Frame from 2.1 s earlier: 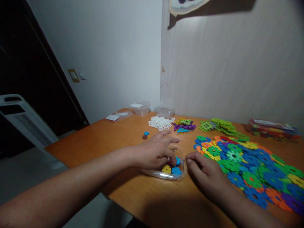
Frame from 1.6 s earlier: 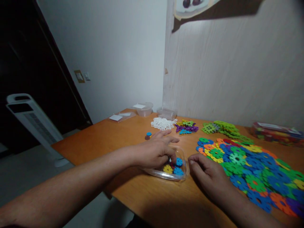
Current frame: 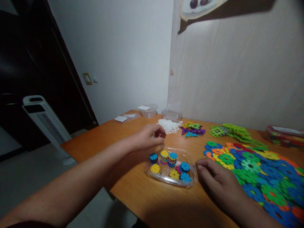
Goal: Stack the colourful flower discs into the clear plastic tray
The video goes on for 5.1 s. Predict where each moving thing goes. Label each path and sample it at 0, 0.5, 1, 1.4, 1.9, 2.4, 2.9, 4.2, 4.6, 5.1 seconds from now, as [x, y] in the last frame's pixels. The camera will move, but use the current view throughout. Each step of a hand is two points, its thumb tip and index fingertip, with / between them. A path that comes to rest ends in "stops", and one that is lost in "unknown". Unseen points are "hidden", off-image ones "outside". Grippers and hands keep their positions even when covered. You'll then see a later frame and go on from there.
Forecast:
brown flower disc: [161, 135] [172, 152] [186, 174] [185, 177] stops
light blue flower disc: [154, 136] [154, 136] [154, 136] [154, 136] [154, 136] [154, 136] [154, 136] [162, 139] [177, 155] [185, 166]
left hand: [162, 142]/[164, 140] [185, 178]/[189, 173] [184, 174]/[187, 173] [179, 166]/[181, 170] [181, 170]/[182, 175] [181, 170]/[179, 174] [154, 136]/[155, 134] [160, 143]/[162, 140] [178, 161]/[179, 157] [180, 154]/[181, 150]

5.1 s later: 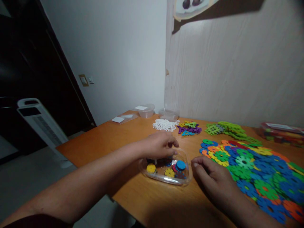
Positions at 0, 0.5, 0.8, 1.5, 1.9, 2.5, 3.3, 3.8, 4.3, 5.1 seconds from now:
dark blue flower disc: [151, 136] [151, 136] [152, 136] [175, 151] [181, 164] stops
yellow flower disc: hidden hidden hidden [151, 137] [151, 137] [151, 137] [151, 136] [161, 139] [169, 154] [170, 156]
left hand: [176, 153]/[177, 149] [153, 140]/[149, 139] [152, 140]/[151, 140] [173, 156]/[179, 151] [181, 169]/[186, 162] [151, 138]/[151, 136] [153, 140]/[150, 139] [160, 143]/[161, 140] [169, 158]/[170, 153] [151, 138]/[149, 137]

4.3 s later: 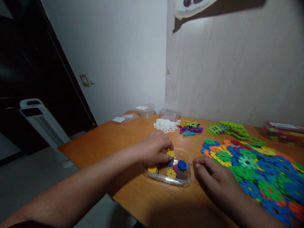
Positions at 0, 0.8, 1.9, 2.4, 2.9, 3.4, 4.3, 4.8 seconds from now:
yellow flower disc: hidden [152, 138] [163, 143] [183, 172] [183, 176] stops
yellow flower disc: hidden hidden hidden [152, 137] [152, 137] [152, 137] [176, 149] [183, 164]
left hand: [170, 158]/[171, 153] [152, 137]/[150, 137] [161, 146]/[162, 143] [179, 177]/[186, 173] [159, 134]/[161, 134] [153, 141]/[149, 141] [175, 154]/[178, 150] [178, 149]/[179, 144]

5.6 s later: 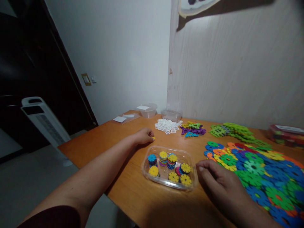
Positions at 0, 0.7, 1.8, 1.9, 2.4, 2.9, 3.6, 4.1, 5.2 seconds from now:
yellow flower disc: [153, 138] [168, 147] [174, 175] stops
left hand: [155, 141]/[151, 140] [168, 144]/[167, 142] [170, 157]/[174, 157] [173, 159]/[176, 158] [176, 161]/[176, 160] [180, 162]/[177, 162] [182, 160]/[187, 155] [181, 161]/[184, 157] [188, 149]/[187, 150]
right hand: [200, 168]/[197, 173] [201, 169]/[197, 173] [200, 168]/[198, 173] [200, 168]/[198, 173] [200, 168]/[198, 173] [200, 168]/[198, 173] [200, 168]/[198, 172] [200, 169]/[198, 172] [203, 167]/[199, 165]

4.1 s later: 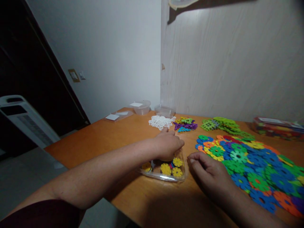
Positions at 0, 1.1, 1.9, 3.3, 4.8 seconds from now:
yellow flower disc: hidden hidden [191, 156] [191, 156] [164, 152]
light blue flower disc: hidden hidden [172, 155] [167, 171] [167, 171]
left hand: [174, 155]/[177, 151] [179, 143]/[179, 145] [173, 153]/[172, 154] [183, 156]/[187, 151] [160, 147]/[162, 147]
right hand: [191, 161]/[189, 164] [193, 159]/[190, 158] [196, 158]/[194, 162] [196, 161]/[194, 164] [194, 162]/[193, 165]

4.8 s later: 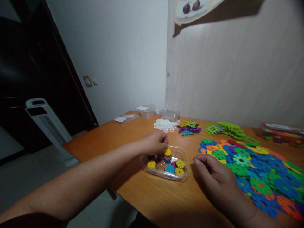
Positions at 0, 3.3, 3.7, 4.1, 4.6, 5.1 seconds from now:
clear plastic lid with label: [145, 108] [130, 112] [137, 121] [154, 143] [162, 155] [161, 158]
left hand: [164, 147]/[166, 148] [121, 115]/[120, 115] [124, 126]/[124, 125] [146, 145]/[144, 140] [148, 150]/[151, 155] [145, 146]/[146, 156]

